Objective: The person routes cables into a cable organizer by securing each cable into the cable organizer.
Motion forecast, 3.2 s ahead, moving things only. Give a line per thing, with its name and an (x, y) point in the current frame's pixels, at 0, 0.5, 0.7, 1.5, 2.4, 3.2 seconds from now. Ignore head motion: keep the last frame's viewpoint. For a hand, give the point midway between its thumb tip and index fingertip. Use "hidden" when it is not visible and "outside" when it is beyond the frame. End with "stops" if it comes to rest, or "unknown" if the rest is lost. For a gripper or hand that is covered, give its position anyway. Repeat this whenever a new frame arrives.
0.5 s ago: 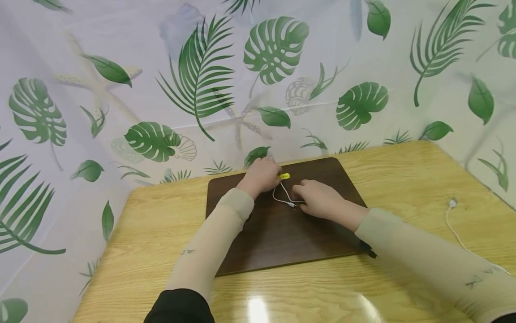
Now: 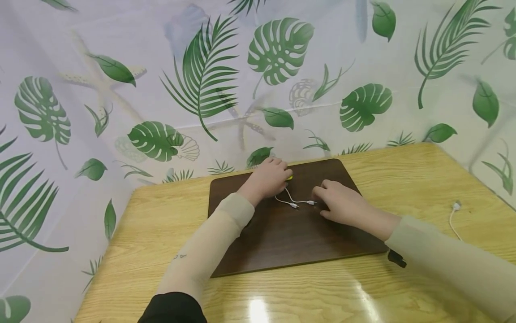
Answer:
left hand: (293, 178) (321, 185) (327, 188) (347, 198) (369, 208) (393, 223)
right hand: (320, 204) (332, 207) (338, 209) (365, 213) (395, 220) (423, 232)

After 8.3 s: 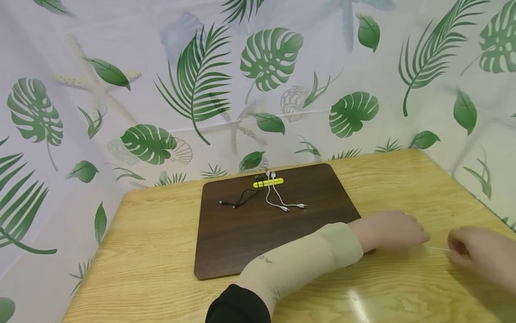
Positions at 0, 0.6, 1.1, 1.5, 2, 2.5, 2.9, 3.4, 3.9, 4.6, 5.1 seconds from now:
short white charging cable: (438, 249) (425, 242) (409, 232) (393, 225) (384, 221) (375, 216) (362, 213) (346, 208) (332, 206) (317, 196) (307, 188)
left hand: (411, 239) (393, 226) (378, 216) (367, 210) (358, 203) (350, 199) (343, 198) (329, 195) (316, 193) (306, 186) (297, 179)
right hand: (444, 245) (431, 241) (418, 232) (406, 227) (400, 224) (389, 219) (379, 216) (365, 211) (351, 207) (336, 196) (325, 189)

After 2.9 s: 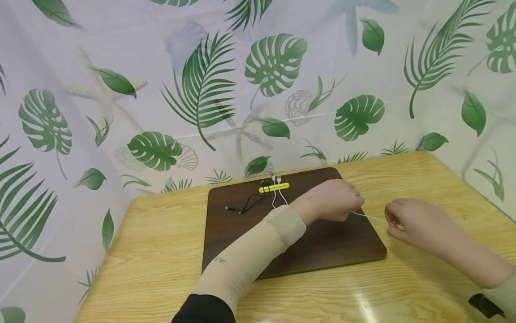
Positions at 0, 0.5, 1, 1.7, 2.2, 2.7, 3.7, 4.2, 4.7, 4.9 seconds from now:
short white charging cable: (370, 217) (353, 212) (339, 210) (324, 200) (314, 192) (307, 187) (299, 192) (295, 194) stops
left hand: (351, 202) (335, 199) (322, 197) (312, 190) (303, 183) (299, 177) (293, 181) stops
right hand: (388, 220) (374, 215) (359, 211) (343, 200) (332, 192) (325, 189) (316, 194) stops

